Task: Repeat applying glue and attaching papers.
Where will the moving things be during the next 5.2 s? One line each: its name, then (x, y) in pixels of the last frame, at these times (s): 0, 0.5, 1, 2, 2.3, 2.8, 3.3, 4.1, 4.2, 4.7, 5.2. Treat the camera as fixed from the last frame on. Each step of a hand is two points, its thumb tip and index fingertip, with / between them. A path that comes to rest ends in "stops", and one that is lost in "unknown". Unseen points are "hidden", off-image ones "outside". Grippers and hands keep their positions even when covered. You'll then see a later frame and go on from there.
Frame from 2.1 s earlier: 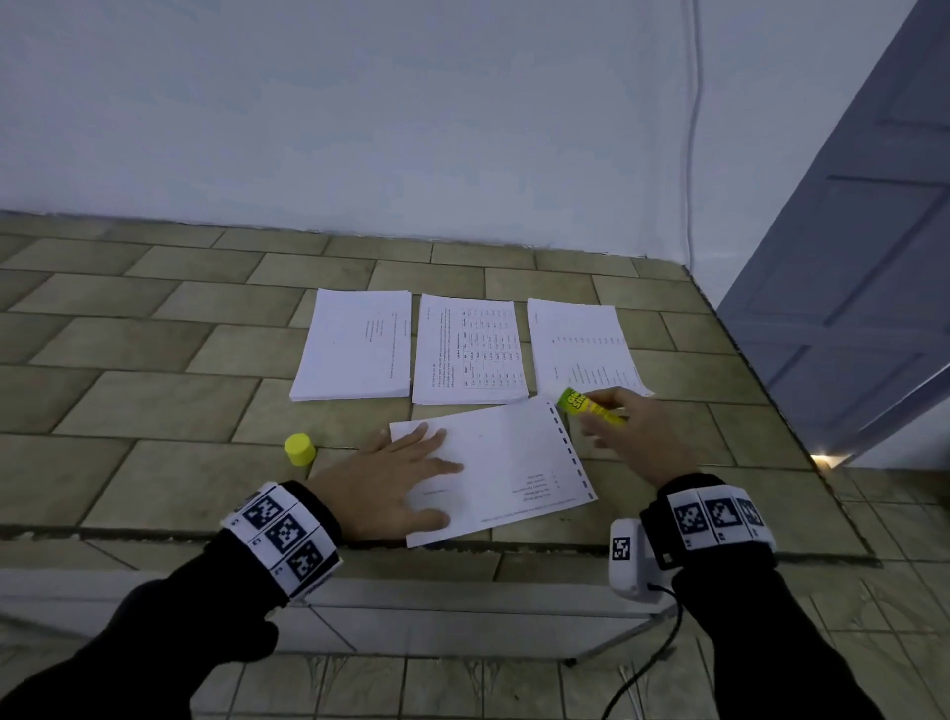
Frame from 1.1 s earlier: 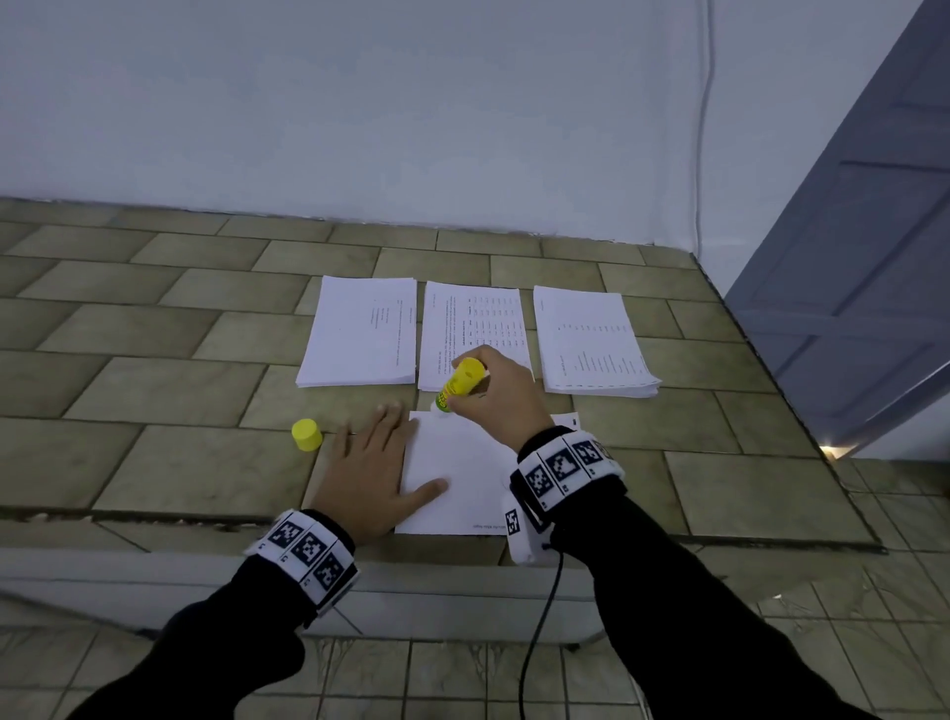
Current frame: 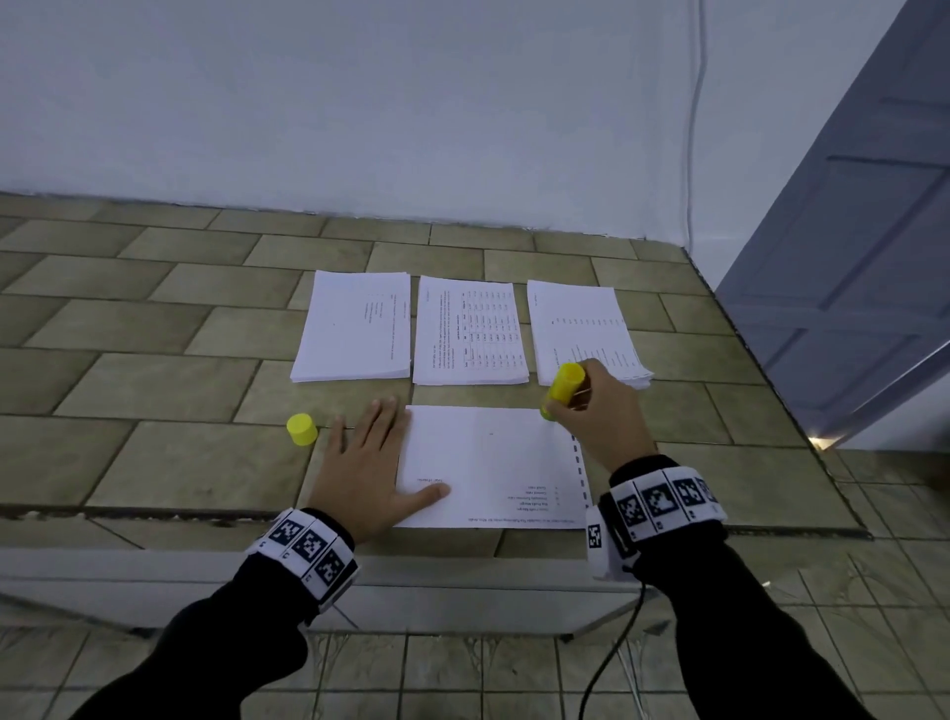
yellow glue stick: (563, 389) (417, 421) (572, 419) (499, 458) (588, 459) (429, 471) (430, 391) (498, 456) (495, 445) (503, 388) (578, 464)
left hand: (444, 481)/(404, 403) (446, 481)/(410, 407) (443, 478)/(405, 405) (407, 450)/(403, 407) (408, 450)/(403, 407) (412, 449)/(407, 414) (405, 445)/(406, 413) (443, 472)/(408, 403) stops
right hand: (550, 401)/(563, 391) (410, 436)/(427, 434) (560, 419)/(579, 435) (488, 463)/(506, 467) (572, 470)/(582, 462) (415, 484)/(423, 467) (424, 405)/(433, 396) (483, 466)/(496, 464) (482, 457)/(495, 455) (496, 402)/(507, 398) (565, 482)/(568, 469)

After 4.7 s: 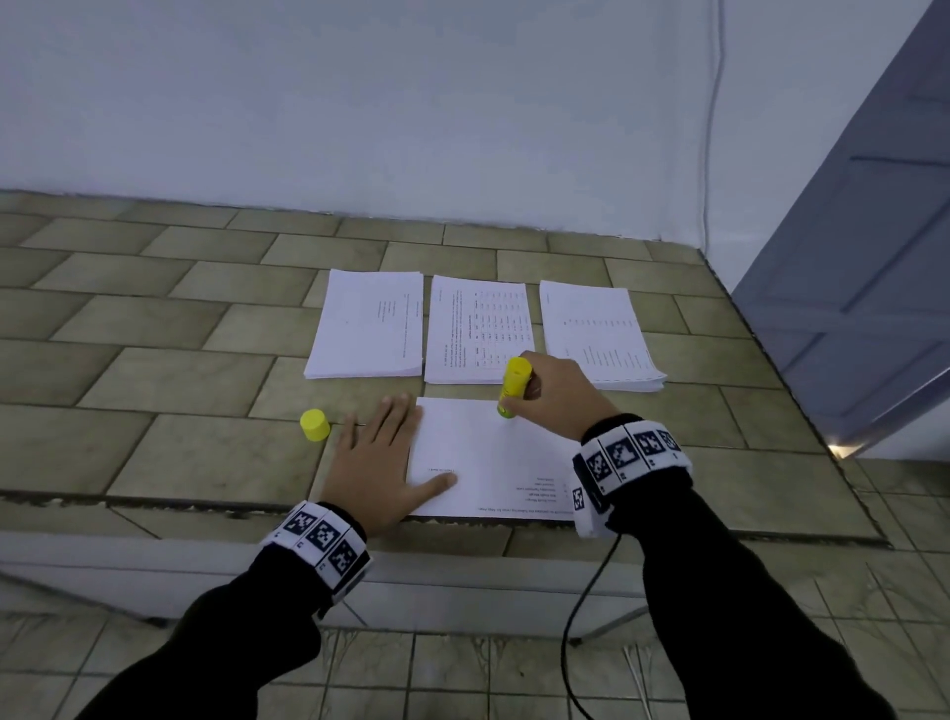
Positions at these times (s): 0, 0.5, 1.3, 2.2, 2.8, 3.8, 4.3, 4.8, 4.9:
yellow glue stick: (514, 386) (588, 463) (599, 401) (675, 382) stops
white sheet with two printed columns: (597, 331) (597, 331) (597, 331) (597, 331) (596, 329) (486, 416) (491, 419) (495, 443) (493, 441)
left hand: (452, 470)/(417, 404) (452, 472)/(417, 404) (452, 471)/(416, 402) (445, 460)/(414, 402) (443, 454)/(408, 400) (413, 394)/(416, 375) (415, 422)/(423, 377) (424, 443)/(434, 429) (421, 442)/(430, 427)
right hand: (507, 401)/(518, 396) (575, 482)/(578, 469) (589, 408)/(598, 384) (648, 407)/(680, 426) (556, 372)/(593, 362) (533, 464)/(526, 427) (562, 456)/(564, 432) (562, 466)/(563, 447) (567, 459)/(562, 446)

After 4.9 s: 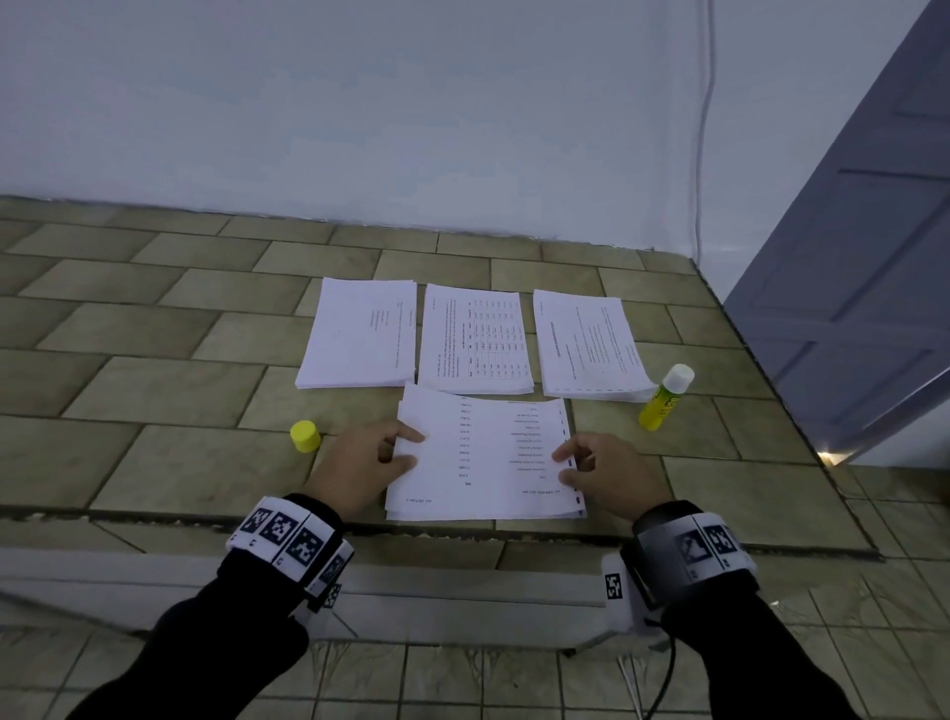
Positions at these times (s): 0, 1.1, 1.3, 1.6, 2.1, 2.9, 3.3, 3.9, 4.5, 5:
left hand: (412, 455)/(421, 440) (409, 469)/(416, 446) (408, 469)/(414, 447) (419, 457)/(415, 413) (434, 458)/(420, 426) (440, 459)/(428, 412) (438, 448)/(427, 416) (433, 447)/(421, 412) (436, 448)/(424, 409) (450, 448)/(420, 403)
right hand: (560, 471)/(554, 458) (566, 490)/(558, 459) (566, 491)/(558, 459) (567, 489)/(557, 459) (478, 462)/(488, 418) (540, 451)/(551, 409) (517, 451)/(538, 421) (544, 445)/(556, 410) (501, 461)/(504, 415) (564, 435)/(556, 411)

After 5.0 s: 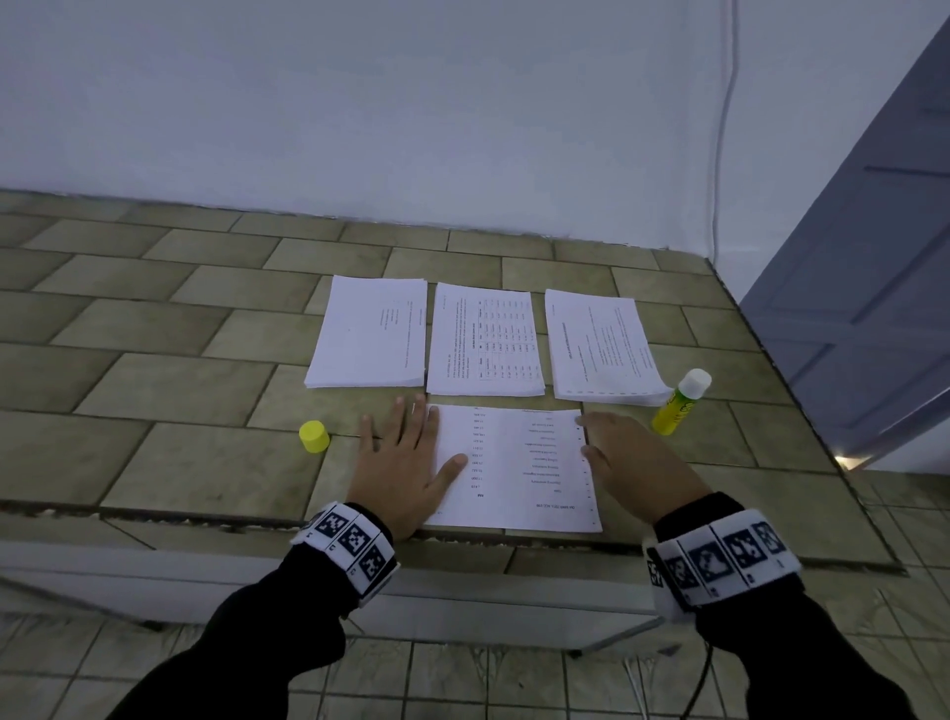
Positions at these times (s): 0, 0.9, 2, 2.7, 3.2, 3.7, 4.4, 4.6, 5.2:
yellow glue stick: (680, 402) (680, 402) (680, 402) (679, 402) (679, 402) (673, 405) (655, 408) (655, 409) (509, 394)
white sheet with two printed columns: (500, 468) (502, 467) (484, 341) stops
white sheet with a short printed list: (370, 330) (370, 330) (370, 330) (370, 330) (375, 325) (378, 322) (510, 469) stops
left hand: (461, 452)/(431, 405) (469, 457)/(429, 404) (465, 456)/(434, 401) (471, 401)/(439, 356) (415, 369)/(369, 359) (393, 321)/(356, 319) (450, 506)/(481, 455) (438, 516)/(481, 449) (445, 459)/(430, 410)
right hand: (578, 440)/(569, 415) (579, 399)/(562, 399) (537, 371)/(539, 359) (615, 321)/(624, 305) (653, 387)/(699, 382) (665, 398)/(685, 386) (647, 418)/(667, 393) (644, 420)/(665, 394) (497, 405)/(515, 365)

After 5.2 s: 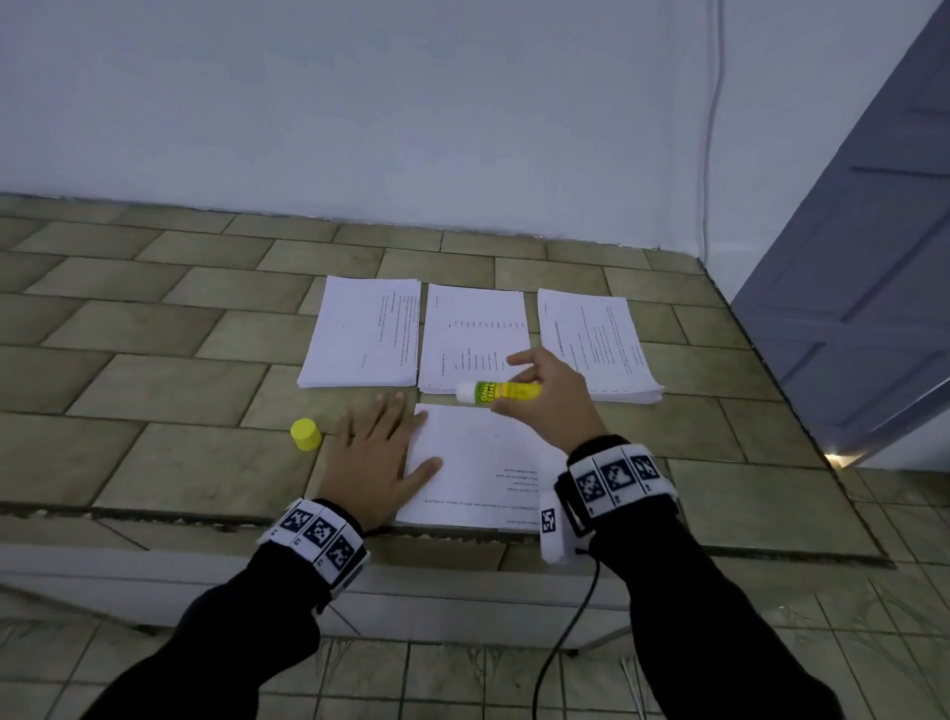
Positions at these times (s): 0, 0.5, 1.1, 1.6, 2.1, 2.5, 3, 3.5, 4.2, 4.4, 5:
yellow glue stick: (499, 392) (440, 379) (545, 385) (478, 402) (466, 418) (588, 417) (421, 465) (559, 466) (446, 471) (430, 456) (466, 407)
left hand: (436, 457)/(422, 409) (437, 455)/(415, 405) (435, 456)/(414, 404) (447, 469)/(416, 405) (443, 466)/(412, 402) (426, 453)/(413, 405) (419, 458)/(415, 416) (409, 447)/(414, 406) (414, 449)/(417, 409) (413, 449)/(417, 411) (440, 456)/(418, 403)
right hand: (487, 403)/(505, 364) (431, 406)/(440, 387) (535, 398)/(545, 391) (469, 417)/(483, 408) (455, 433)/(467, 426) (576, 431)/(588, 433) (408, 485)/(422, 470) (543, 485)/(556, 480) (437, 496)/(436, 461) (423, 479)/(427, 460) (460, 433)/(472, 412)

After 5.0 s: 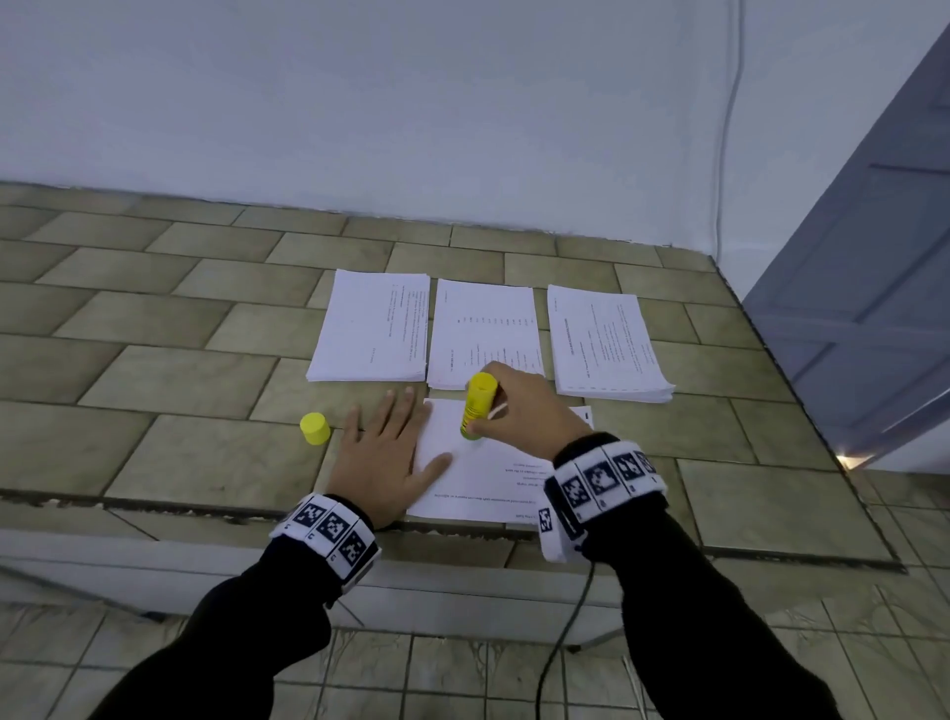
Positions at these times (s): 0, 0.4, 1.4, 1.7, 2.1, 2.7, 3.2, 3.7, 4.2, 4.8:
yellow glue stick: (477, 404) (521, 476) (595, 465) (596, 451) (584, 384) (655, 405) (675, 393) stops
white sheet with heading and paragraphs: (604, 338) (604, 338) (604, 338) (604, 338) (604, 338) (604, 338) (604, 338) (605, 336) (596, 331) (486, 414)
left hand: (450, 453)/(428, 399) (462, 474)/(425, 399) (462, 475)/(425, 399) (464, 476)/(426, 401) (462, 476)/(425, 398) (463, 476)/(422, 398) (454, 458)/(418, 394) (453, 457)/(424, 395) (452, 455)/(424, 394) (396, 371)/(402, 372)
right hand: (471, 430)/(483, 409) (508, 495)/(508, 474) (578, 486)/(575, 459) (577, 471)/(576, 448) (576, 405)/(581, 386) (643, 408)/(661, 392) (647, 426)/(678, 439) (570, 380)/(592, 363) (590, 356)/(599, 353) (543, 450)/(538, 413)

